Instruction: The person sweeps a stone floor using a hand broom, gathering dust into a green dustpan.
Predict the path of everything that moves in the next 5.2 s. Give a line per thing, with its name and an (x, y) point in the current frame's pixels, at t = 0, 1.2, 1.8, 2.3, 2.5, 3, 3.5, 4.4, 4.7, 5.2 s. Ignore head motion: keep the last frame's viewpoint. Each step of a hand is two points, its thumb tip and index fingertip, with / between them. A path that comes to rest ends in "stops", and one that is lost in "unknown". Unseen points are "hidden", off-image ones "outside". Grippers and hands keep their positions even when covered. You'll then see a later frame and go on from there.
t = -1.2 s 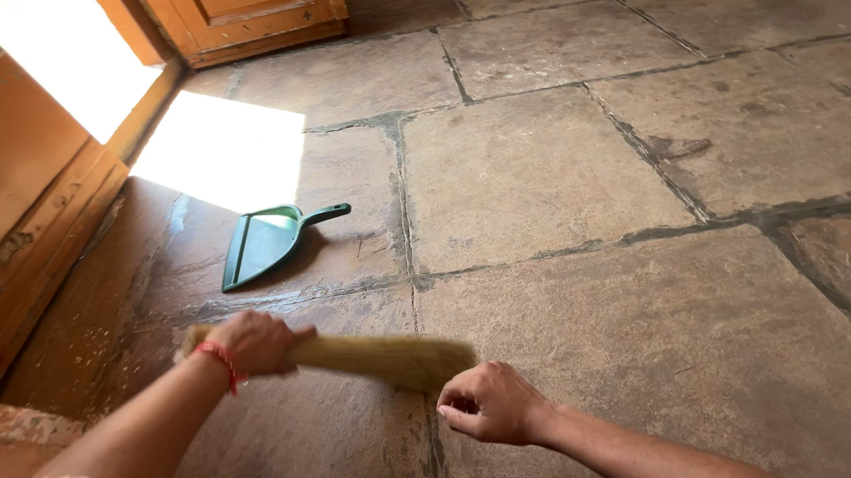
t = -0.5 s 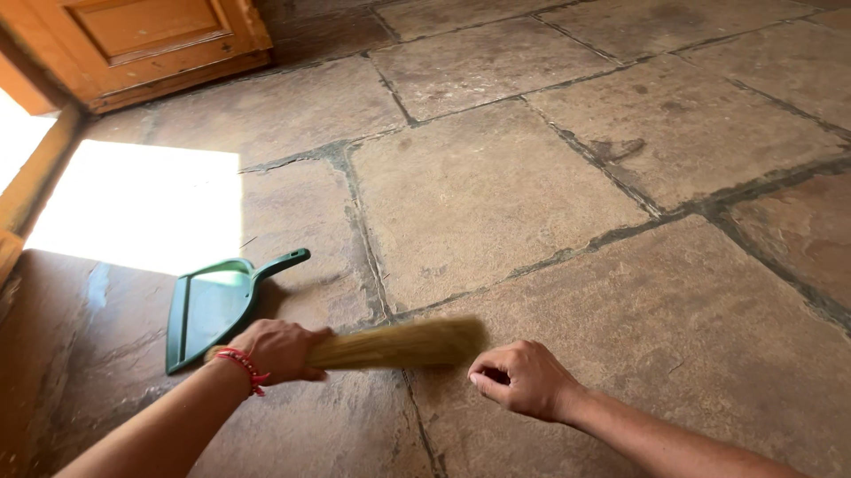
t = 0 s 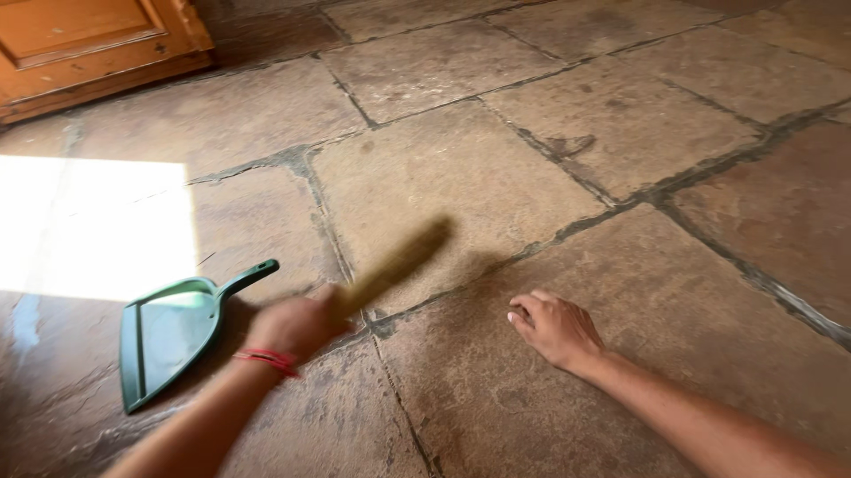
straw hand broom: (362, 291) (460, 300) (516, 262) (473, 214) (536, 234) (540, 219) (589, 199) (628, 193) (616, 190) (638, 166)
left hand: (326, 327)/(363, 310) (454, 326)/(446, 288) (514, 295)/(503, 254) (480, 238)/(461, 210) (541, 259)/(519, 223) (541, 243)/(529, 215) (585, 221)/(579, 187) (610, 214)/(616, 183) (602, 197)/(607, 182) (621, 188)/(626, 158)
right hand: (512, 319)/(517, 313) (537, 270)/(544, 245) (553, 232)/(553, 221) (560, 220)/(557, 213) (565, 187)/(562, 184) (578, 175)/(578, 170) (648, 167)/(644, 163) (676, 178)/(678, 173) (666, 168)/(670, 159) (685, 152)/(690, 148)

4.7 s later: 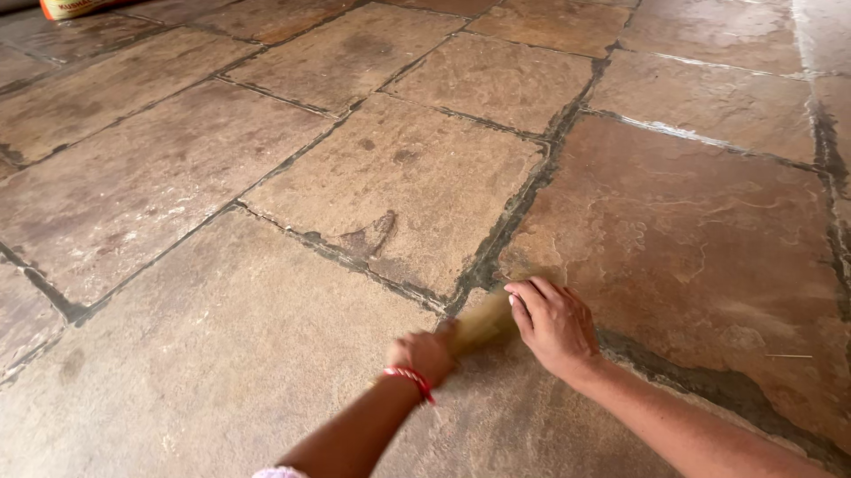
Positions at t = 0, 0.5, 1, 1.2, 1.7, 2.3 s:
straw hand broom: (468, 335) (477, 288) (488, 290) (449, 258) (597, 322) (479, 224)
left hand: (458, 357)/(451, 320) (472, 328)/(457, 278) (481, 316)/(478, 273) (446, 280)/(435, 247) (579, 352)/(580, 311) (491, 250)/(470, 220)
right hand: (516, 301)/(514, 286) (532, 285)/(532, 272) (551, 272)/(550, 261) (548, 272)/(548, 263) (547, 239)/(546, 230) (550, 220)/(549, 212)

